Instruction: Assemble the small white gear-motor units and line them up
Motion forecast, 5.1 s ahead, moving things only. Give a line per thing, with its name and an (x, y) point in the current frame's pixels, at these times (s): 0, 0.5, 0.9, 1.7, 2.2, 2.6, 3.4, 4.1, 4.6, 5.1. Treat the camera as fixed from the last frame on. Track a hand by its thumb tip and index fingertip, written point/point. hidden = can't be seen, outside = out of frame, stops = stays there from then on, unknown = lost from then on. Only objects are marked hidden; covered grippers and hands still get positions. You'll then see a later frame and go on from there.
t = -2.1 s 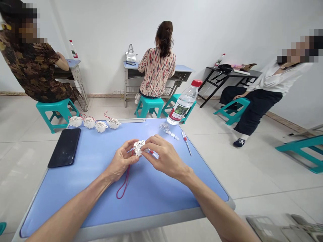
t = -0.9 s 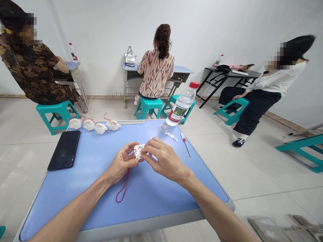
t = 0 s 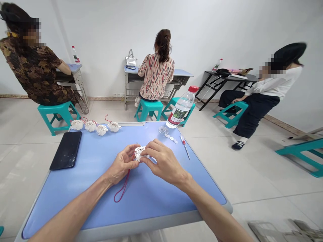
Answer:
left hand: (141, 163)/(141, 147) (141, 163)/(141, 147) (141, 163)/(141, 147) (141, 163)/(142, 147) (140, 160)/(142, 146) (136, 156)/(141, 145) (134, 156)/(142, 146) (134, 156)/(142, 146) (132, 155)/(141, 146) (129, 150)/(139, 146)
right hand: (142, 156)/(141, 157) (145, 156)/(143, 158) (146, 156)/(143, 158) (146, 158)/(144, 158) (145, 157)/(141, 156) (147, 157)/(142, 155) (146, 156)/(139, 155) (145, 156)/(139, 154) (145, 157)/(141, 156) (148, 151)/(144, 152)

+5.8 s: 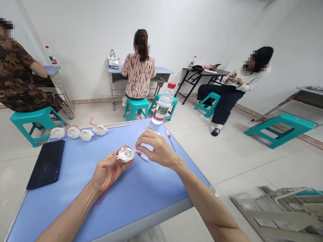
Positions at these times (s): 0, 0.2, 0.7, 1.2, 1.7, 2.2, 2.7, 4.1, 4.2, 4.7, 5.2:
small white gear: hidden hidden hidden (162, 137) (161, 138) (162, 140) (143, 142) (128, 154) stops
right hand: (138, 146)/(136, 149) (152, 131)/(149, 133) (168, 135)/(167, 135) (162, 137)/(165, 137) (164, 139)/(164, 138) (166, 140)/(164, 140) (146, 144)/(143, 145) (132, 157)/(130, 154) (132, 157)/(130, 155) (129, 159)/(128, 157) (129, 159)/(128, 157)

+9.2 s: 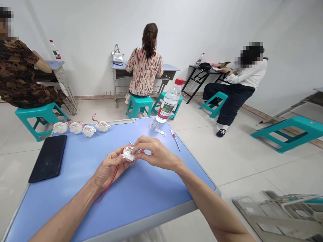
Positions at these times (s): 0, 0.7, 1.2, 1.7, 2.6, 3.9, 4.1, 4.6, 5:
small white gear: (162, 132) (163, 133) (164, 133) (165, 136) (139, 149) (134, 151) stops
right hand: (135, 156)/(132, 156) (161, 131)/(160, 133) (166, 133)/(167, 133) (167, 136)/(166, 137) (142, 150)/(139, 148) (137, 152)/(134, 151) stops

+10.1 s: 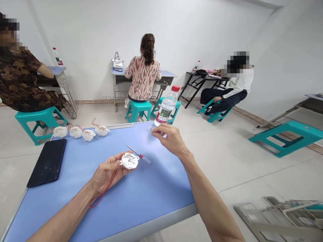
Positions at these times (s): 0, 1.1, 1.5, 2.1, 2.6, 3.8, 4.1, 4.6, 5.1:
small white gear: hidden (160, 137) (160, 138) (154, 136) (143, 145) (131, 155) (130, 155) stops
right hand: (154, 133)/(152, 135) (161, 138)/(161, 136) (163, 139)/(161, 138) (157, 139)/(153, 137) (146, 144)/(141, 143) (135, 158)/(131, 155) stops

